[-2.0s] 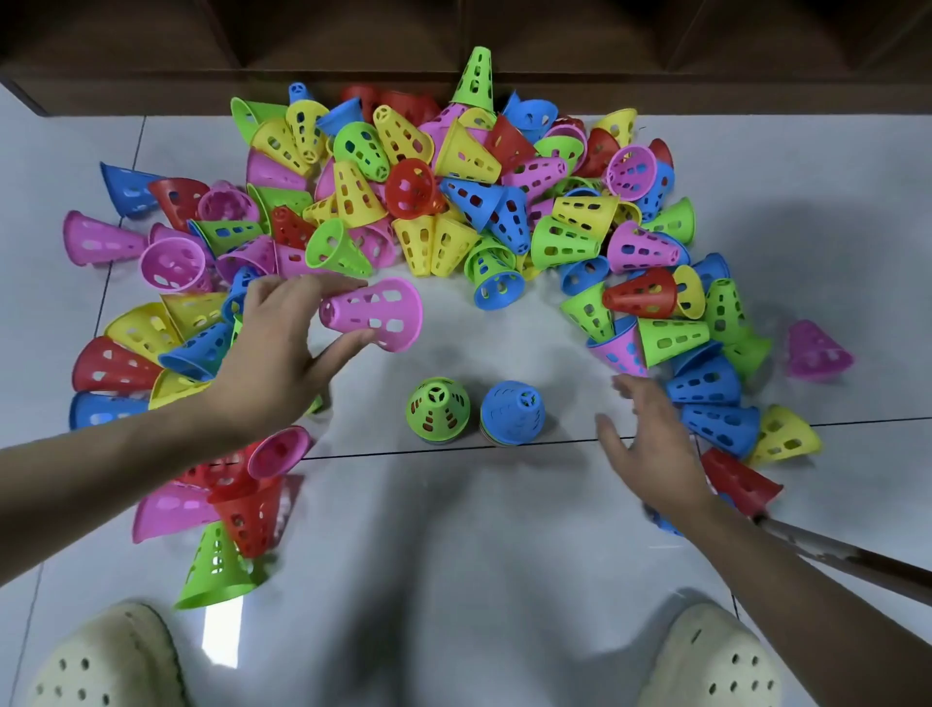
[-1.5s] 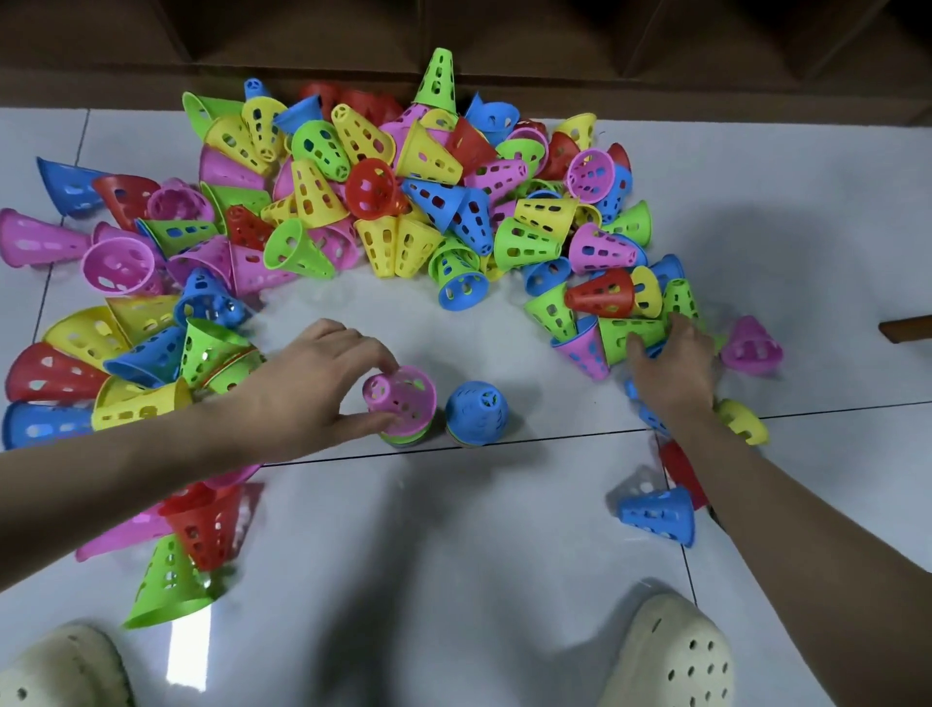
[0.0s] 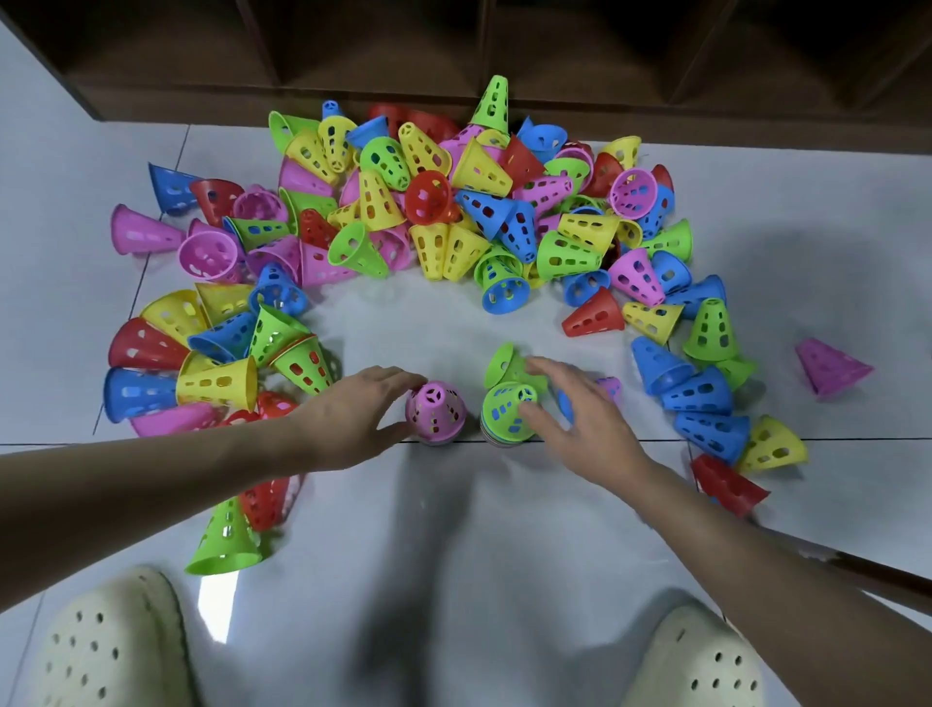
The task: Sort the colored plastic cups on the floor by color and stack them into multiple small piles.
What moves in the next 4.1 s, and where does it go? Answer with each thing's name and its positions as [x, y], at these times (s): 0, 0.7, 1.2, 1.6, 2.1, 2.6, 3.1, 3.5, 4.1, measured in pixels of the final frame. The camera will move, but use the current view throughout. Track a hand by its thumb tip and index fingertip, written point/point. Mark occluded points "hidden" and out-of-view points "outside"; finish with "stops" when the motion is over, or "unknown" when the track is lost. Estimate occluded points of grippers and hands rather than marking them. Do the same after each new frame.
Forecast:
green perforated cup: [304, 364] [315, 376] [322, 383] [351, 370] [416, 384] [433, 410] stops
red perforated cup: hidden hidden hidden hidden [304, 377] [304, 377] [304, 377] [319, 366] [344, 353]
green perforated cup: [508, 367] [517, 352] [554, 351] [538, 389] [507, 408] stops
pink perforated cup: [607, 388] [607, 388] [607, 388] [607, 388] [607, 388] [585, 373] [568, 369] [553, 345] [542, 369]
blue perforated cup: [566, 404] [566, 404] [566, 404] [566, 404] [566, 404] [561, 374] [526, 354] [501, 342] [501, 342]
left hand: [418, 421]/[425, 375] [322, 393]/[335, 377] [312, 372]/[325, 372] [365, 391]/[362, 356] [427, 400]/[415, 355] [440, 423]/[437, 384] [362, 391]/[351, 349] [341, 385]/[324, 354] [375, 363]/[354, 323]
right hand: [524, 403]/[527, 366] [513, 374]/[519, 342] [545, 378]/[555, 336] [545, 402]/[544, 371] [509, 420]/[512, 385] [581, 404]/[586, 354] [558, 386]/[575, 365] [544, 368]/[562, 336] [541, 396]/[556, 363]

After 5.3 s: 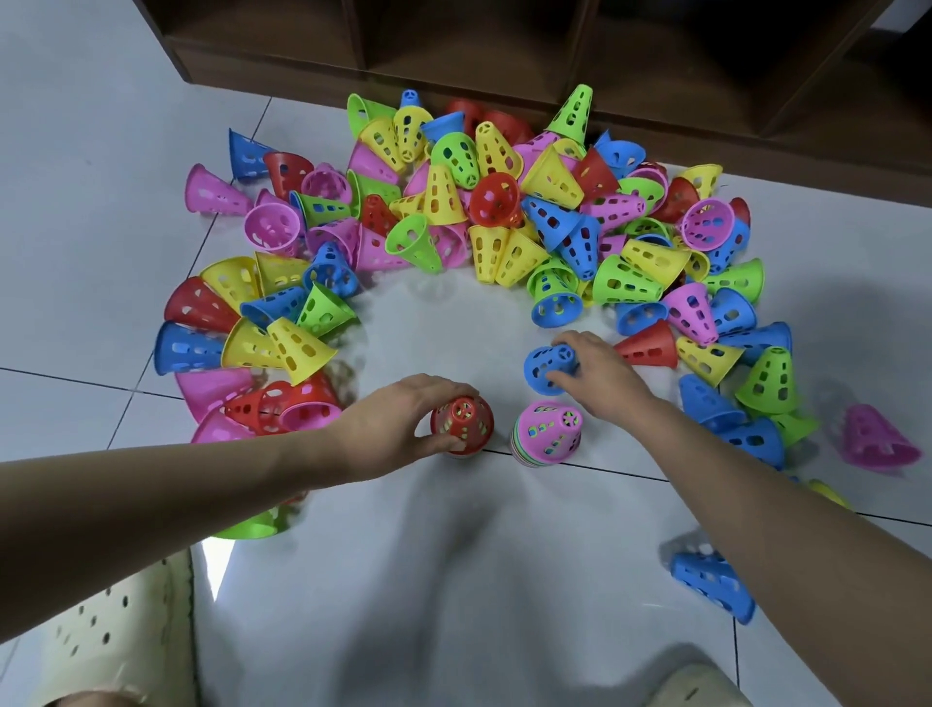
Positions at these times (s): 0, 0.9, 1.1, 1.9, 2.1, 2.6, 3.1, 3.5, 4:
red perforated cup: [462, 423] [445, 458] [445, 458] [445, 458] hidden hidden hidden hidden hidden
yellow perforated cup: [301, 350] [299, 353] [313, 362] [458, 423] [461, 426] [461, 426] [461, 426] [461, 426] hidden
red perforated cup: [309, 395] [309, 395] [309, 395] [309, 395] [309, 395] [331, 391] [352, 388] [415, 351] [472, 431]
pink perforated cup: [310, 417] [310, 417] [310, 417] [310, 417] [310, 417] [330, 421] [350, 425] [399, 429] [399, 429]
blue perforated cup: [550, 367] [613, 397] [599, 418] [548, 435] stops
left hand: [462, 440]/[471, 392] [325, 354]/[302, 317] [327, 365]/[317, 309] [463, 434]/[466, 373] [463, 434]/[468, 389] [358, 379]/[322, 360] [364, 400]/[330, 379] [424, 371]/[402, 329] [467, 450]/[466, 398]
right hand: [552, 377]/[556, 348] [604, 422]/[647, 400] [594, 439]/[615, 406] [549, 447]/[561, 418] [549, 450]/[562, 418] [552, 438]/[567, 396] [634, 459]/[644, 429] [674, 546]/[680, 506] [696, 616]/[702, 575]

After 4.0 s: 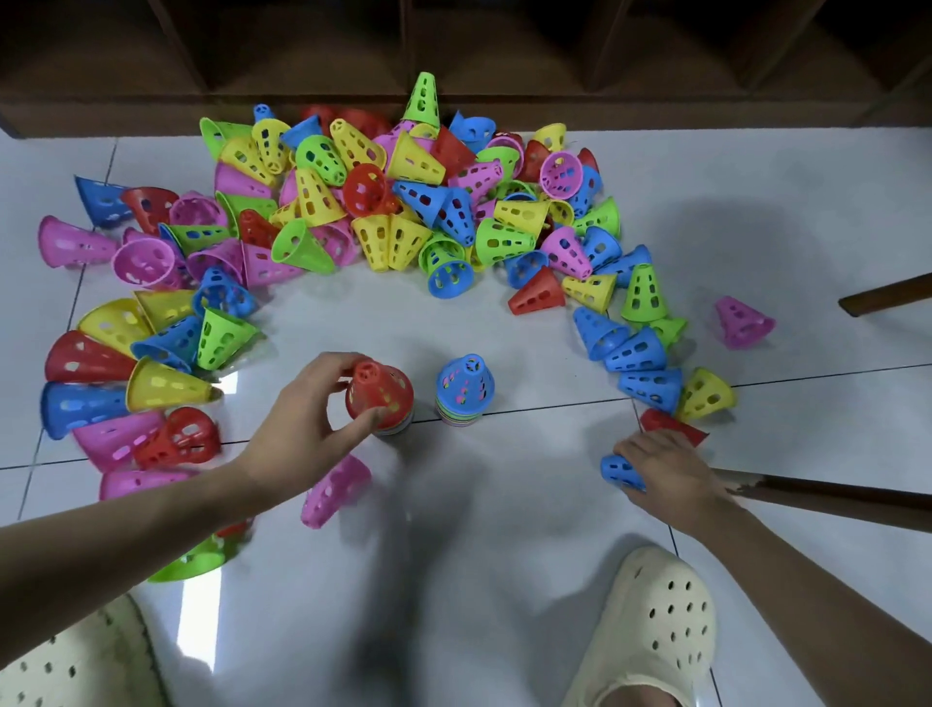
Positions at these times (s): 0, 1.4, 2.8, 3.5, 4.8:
pink perforated cup: [335, 490] [366, 637] [361, 372] [382, 396] [408, 389]
blue perforated cup: [622, 471] [449, 394] [464, 385] [464, 385] hidden
red perforated cup: [671, 427] [671, 427] [648, 432] [553, 348] [462, 390]
left hand: [381, 412]/[371, 369] [376, 677]/[393, 595] [376, 397]/[359, 350] [381, 409]/[386, 377] [411, 408]/[401, 374]
right hand: [630, 508]/[626, 472] [465, 401]/[469, 358] [638, 436]/[665, 423] [535, 334]/[546, 310] [584, 349]/[604, 325]

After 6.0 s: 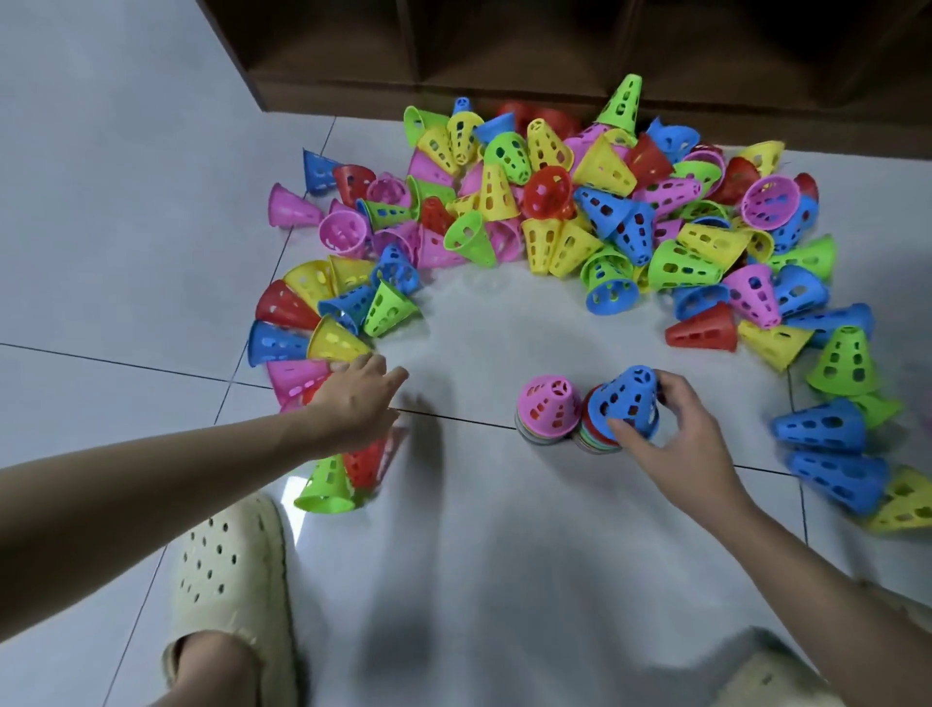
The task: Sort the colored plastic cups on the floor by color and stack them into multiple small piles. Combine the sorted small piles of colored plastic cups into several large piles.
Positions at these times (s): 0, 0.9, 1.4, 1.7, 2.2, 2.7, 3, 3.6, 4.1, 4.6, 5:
red perforated cup: hidden [440, 383] [499, 341] [548, 370] [548, 406] [548, 406] [548, 406] [548, 406] [548, 406] [548, 406] hidden
green perforated cup: [328, 485] [328, 485] [328, 485] [328, 485] [328, 485] [328, 485] [326, 488] [360, 484] [439, 381] [541, 389] [547, 407]
red perforated cup: [366, 462] [366, 462] [366, 462] [366, 462] [366, 462] [366, 462] [366, 462] [389, 422] [509, 308] [671, 406] [622, 411]
blue perforated cup: [623, 404] [615, 412] [616, 412] [615, 412] [618, 412] [596, 415] stops
left hand: [402, 409]/[405, 366] [459, 370]/[435, 338] [520, 386]/[496, 333] [566, 411]/[555, 350] [509, 423]/[512, 366] [342, 394]/[342, 376] [346, 459]/[329, 462] [375, 454]/[362, 455] [454, 360]/[455, 336] [550, 381]/[554, 355] [536, 401]/[541, 378]
right hand: [611, 426]/[635, 381] [612, 436]/[628, 392] [615, 432]/[629, 392] [616, 433]/[628, 393] [610, 438]/[633, 379] [482, 451]/[475, 414] [407, 458]/[419, 429] [363, 439]/[391, 434] [530, 324]/[515, 302] [676, 409]/[689, 376] [633, 414]/[644, 388]

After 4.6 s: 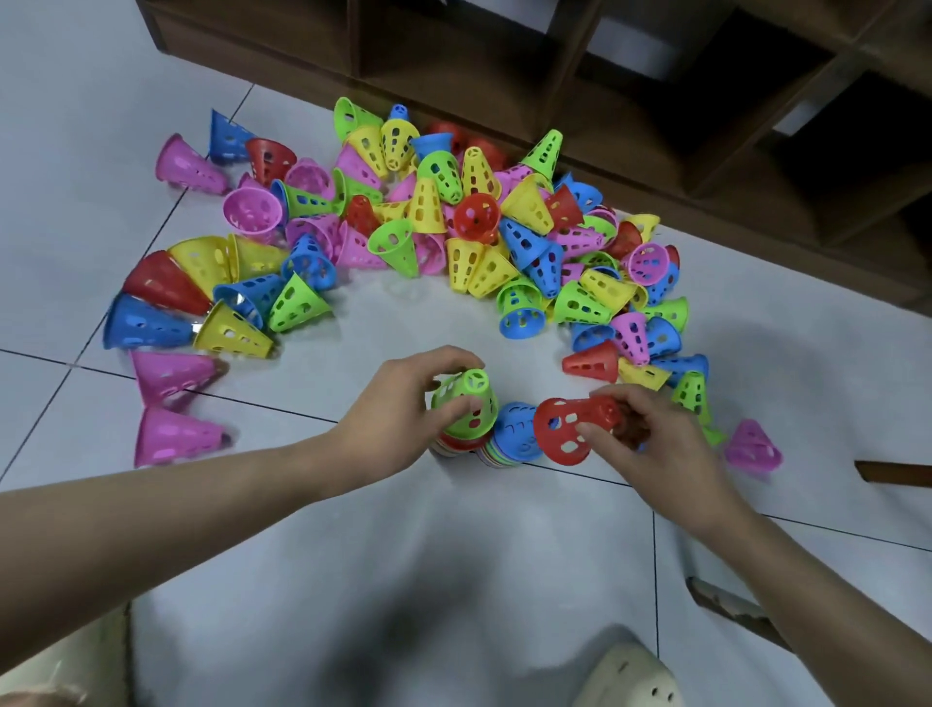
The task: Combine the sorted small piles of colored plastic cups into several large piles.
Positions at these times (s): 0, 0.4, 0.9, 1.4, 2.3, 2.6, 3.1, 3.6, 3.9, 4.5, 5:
red perforated cup: [577, 427] [532, 429] [511, 428] [511, 428] [511, 428] [511, 428] [511, 428] [511, 428] [511, 428] [511, 428] hidden
pink perforated cup: [175, 437] [175, 437] [175, 437] [177, 439] [179, 441] [180, 400] [102, 374] [172, 310] [333, 309] [469, 382] [455, 370]
yellow perforated cup: [232, 332] [232, 332] [232, 332] [232, 332] [232, 332] [232, 332] [205, 341] [292, 289] [492, 301] [550, 422] [527, 431]
left hand: [476, 397]/[482, 372] [456, 415]/[461, 393] [266, 392]/[248, 380] [220, 419]/[212, 412] [182, 456]/[172, 430] [194, 424]/[198, 376] [125, 394]/[132, 367] [198, 317]/[186, 301] [359, 342]/[354, 294] [468, 378]/[476, 342] [455, 367]/[461, 348]
right hand: [581, 430]/[593, 401] [541, 433]/[551, 409] [519, 429]/[542, 398] [363, 373]/[383, 376] [220, 362]/[238, 316] [201, 357]/[219, 306] [205, 358]/[230, 330] [298, 294]/[314, 295] [496, 301]/[510, 292] [557, 413]/[566, 404] [536, 434]/[547, 413]

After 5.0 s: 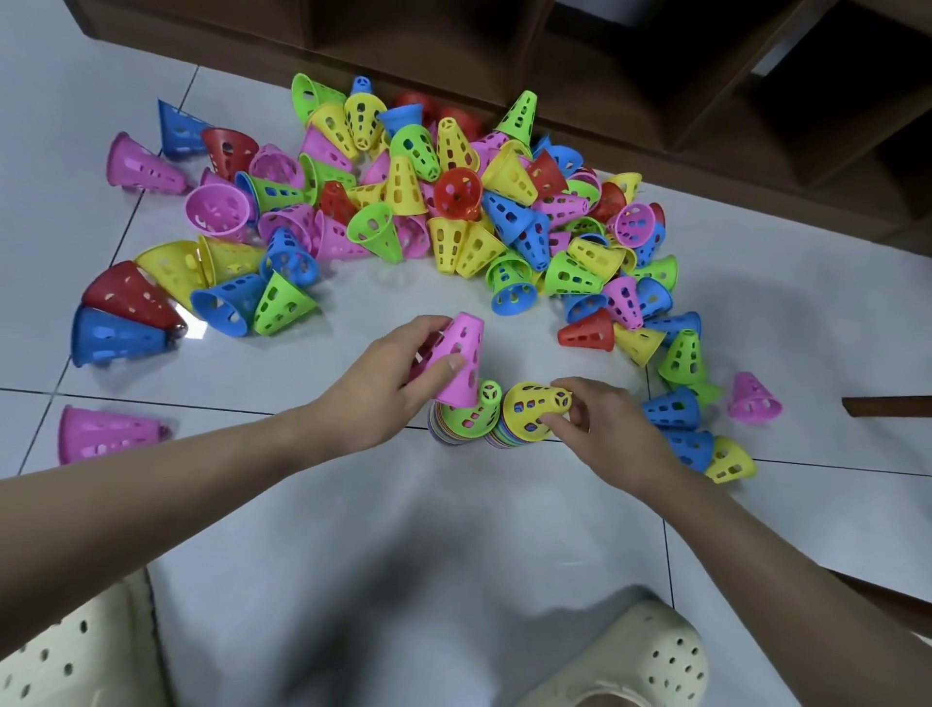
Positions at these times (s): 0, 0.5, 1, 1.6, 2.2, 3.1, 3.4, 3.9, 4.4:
pink perforated cup: [457, 359] [498, 393] [467, 409] [467, 409] [467, 409] [467, 409] [467, 409] hidden hidden
pink perforated cup: [108, 434] [108, 434] [108, 434] [123, 426] [121, 336] [192, 312] [348, 340] [468, 404] [467, 407]
green perforated cup: [282, 303] [282, 303] [282, 303] [282, 303] [282, 303] [397, 279] [520, 289] [587, 367] [535, 406]
left hand: [458, 357]/[461, 335] [501, 401]/[503, 367] [406, 396]/[408, 369] [161, 427]/[142, 405] [180, 333]/[166, 310] [238, 299]/[226, 276] [384, 331]/[375, 306] [479, 408]/[488, 383] [439, 403]/[437, 374]
right hand: [543, 412]/[551, 390] [539, 410]/[545, 389] [526, 351]/[538, 340] [316, 327]/[316, 325] [296, 298]/[310, 275] [401, 247]/[366, 216] [474, 318]/[488, 268] [564, 371]/[572, 338] [518, 421]/[524, 381]

